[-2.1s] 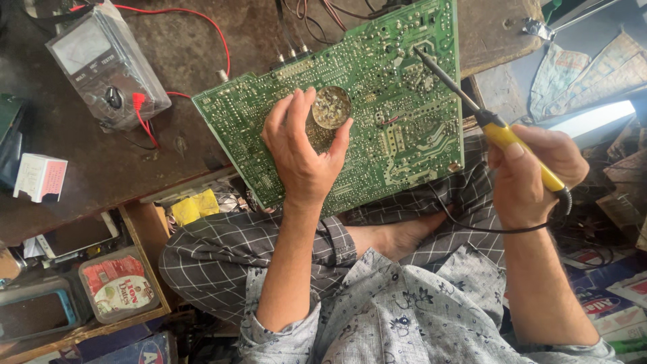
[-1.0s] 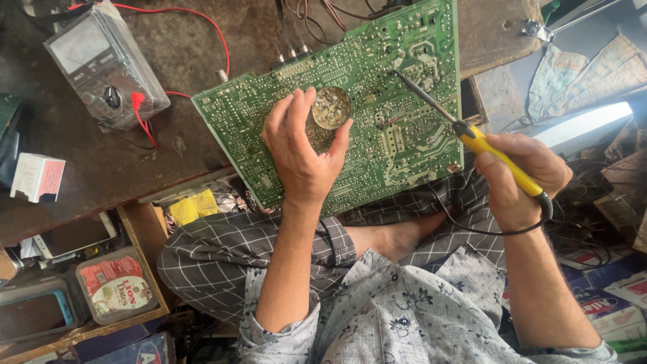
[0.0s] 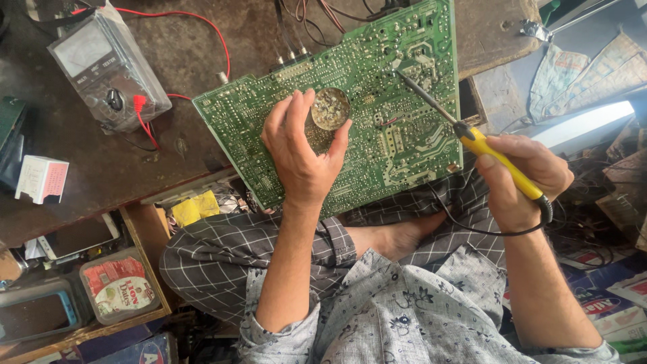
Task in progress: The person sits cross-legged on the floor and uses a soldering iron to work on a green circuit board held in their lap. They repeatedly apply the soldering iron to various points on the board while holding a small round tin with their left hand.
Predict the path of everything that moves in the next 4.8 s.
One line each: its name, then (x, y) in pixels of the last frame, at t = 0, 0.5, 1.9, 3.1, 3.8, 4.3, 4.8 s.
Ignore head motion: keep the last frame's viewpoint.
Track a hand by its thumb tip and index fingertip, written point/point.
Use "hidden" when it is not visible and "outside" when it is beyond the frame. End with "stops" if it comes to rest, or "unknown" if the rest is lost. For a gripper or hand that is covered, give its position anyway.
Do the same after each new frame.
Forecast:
yellow-handled soldering iron: (473, 140) (463, 139) (524, 130) (538, 96) (499, 107) (495, 109) (487, 98)
small round metal tin: (330, 108) hidden (329, 94) (362, 78) (334, 76) stops
right hand: (485, 154)/(493, 147) (475, 148)/(481, 143) (533, 142)/(541, 138) (555, 106)/(562, 101) (521, 114)/(518, 113) (515, 117)/(512, 115) (508, 107)/(505, 105)

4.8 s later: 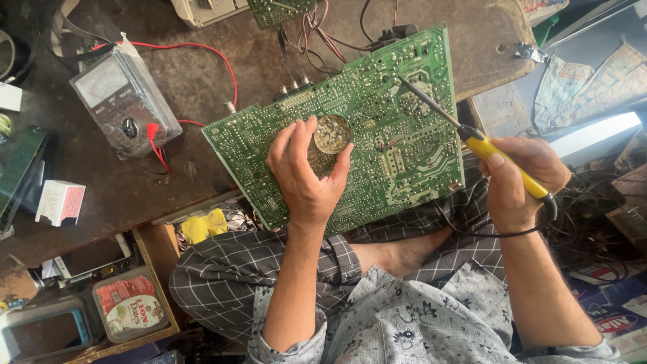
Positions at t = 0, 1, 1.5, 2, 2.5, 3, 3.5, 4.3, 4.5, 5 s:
yellow-handled soldering iron: (478, 144) (474, 139) (467, 130) (466, 127) (479, 129) (481, 142) (473, 136) (461, 131) (460, 131) (477, 145)
right hand: (498, 154)/(496, 150) (493, 146)/(487, 145) (485, 136)/(481, 134) (487, 136)/(481, 131) (501, 133)/(494, 130) (503, 151)/(497, 148) (494, 144)/(489, 141) (481, 141)/(477, 134) (480, 140)/(475, 135) (499, 153)/(491, 151)

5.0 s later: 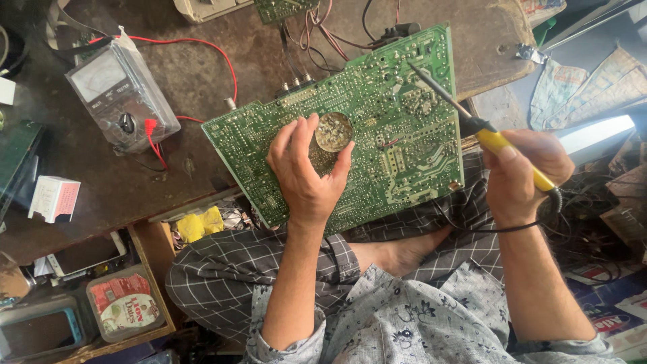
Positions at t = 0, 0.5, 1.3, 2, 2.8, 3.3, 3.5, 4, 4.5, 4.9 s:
yellow-handled soldering iron: (488, 138) (478, 137) (478, 127) (488, 143) (482, 139) (479, 134) (476, 132) (484, 128) (490, 125) (494, 125)
small round metal tin: (333, 131) (333, 131) (335, 124) (335, 128) (336, 131) (335, 132) (334, 131) (342, 125) (348, 122) (351, 120)
left hand: (349, 140)/(303, 119) (349, 141)/(303, 119) (351, 134)/(306, 111) (350, 138)/(307, 116) (353, 142)/(308, 120) (351, 141)/(307, 120) (351, 140)/(308, 119) (357, 135)/(314, 113) (363, 132)/(322, 107) (366, 131)/(324, 105)
right hand: (512, 145)/(502, 144) (499, 143)/(493, 141) (502, 137)/(493, 131) (512, 153)/(505, 146) (502, 146)/(497, 144) (506, 143)/(494, 140) (502, 142)/(490, 139) (509, 136)/(498, 132) (518, 132)/(506, 128) (519, 132)/(511, 124)

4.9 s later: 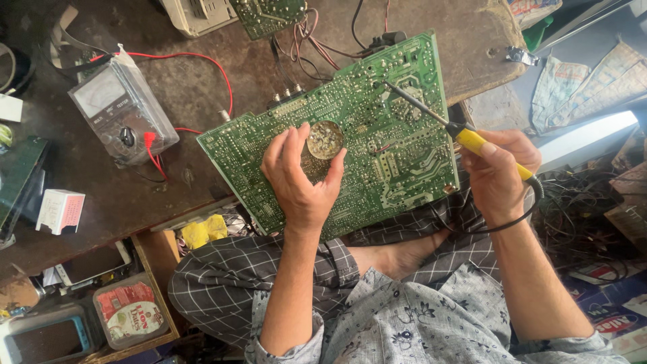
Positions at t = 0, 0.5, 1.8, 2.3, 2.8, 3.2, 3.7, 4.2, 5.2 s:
yellow-handled soldering iron: (467, 139) (561, 136) (457, 139) (452, 136) (456, 139) (452, 141) (454, 139) (455, 140) (514, 160)
small round metal tin: (325, 140) (321, 156) (311, 142) (311, 141) (314, 142) (311, 144) (314, 143) (314, 145) (326, 155)
left hand: (342, 148)/(296, 128) (338, 162)/(288, 146) (328, 150)/(280, 133) (330, 150)/(283, 131) (332, 150)/(283, 132) (329, 152)/(281, 134) (332, 151)/(284, 133) (332, 152)/(284, 135) (344, 161)/(298, 145)
right hand: (490, 145)/(483, 137) (581, 150)/(568, 163) (478, 149)/(470, 145) (474, 149)/(465, 141) (476, 152)/(469, 142) (474, 153)/(466, 144) (476, 151)/(468, 140) (477, 153)/(470, 143) (524, 173)/(537, 163)

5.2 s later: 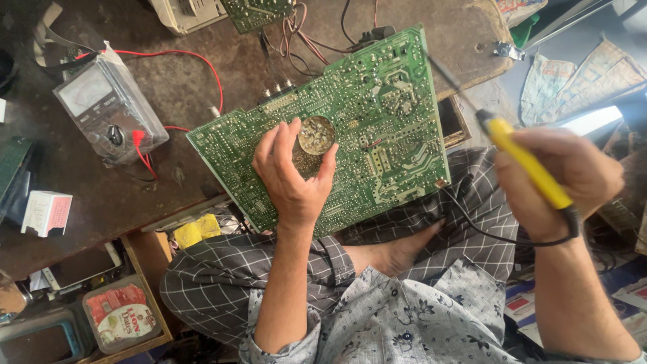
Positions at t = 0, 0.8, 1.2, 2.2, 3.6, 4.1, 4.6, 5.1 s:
yellow-handled soldering iron: (499, 132) (447, 130) (444, 129) (451, 128) (447, 135) (444, 133) (442, 133) (451, 134)
right hand: (510, 144)/(522, 135) (452, 148)/(461, 133) (450, 147)/(458, 132) (456, 146)/(466, 131) (450, 153)/(459, 138) (448, 151)/(455, 138) (445, 151)/(452, 136) (448, 159)/(461, 144)

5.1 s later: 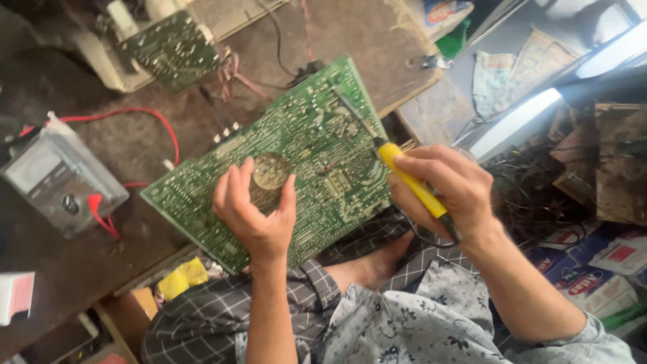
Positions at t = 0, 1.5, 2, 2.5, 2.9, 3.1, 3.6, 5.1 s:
yellow-handled soldering iron: (389, 153) (378, 177) (387, 203) (385, 199) (382, 197) (376, 183) (367, 174) (370, 183)
small round metal tin: (270, 171) (314, 235) (290, 221) (270, 210) (258, 203) (256, 183) (251, 174) (250, 181)
left hand: (289, 174)/(236, 169) (337, 248)/(295, 203) unknown
right hand: (392, 176)/(400, 161) (385, 192)/(391, 180) (392, 216)/(400, 205) (391, 209)/(400, 200) (387, 209)/(396, 199) (381, 194)/(390, 187) (373, 187)/(380, 179) (374, 194)/(380, 183)

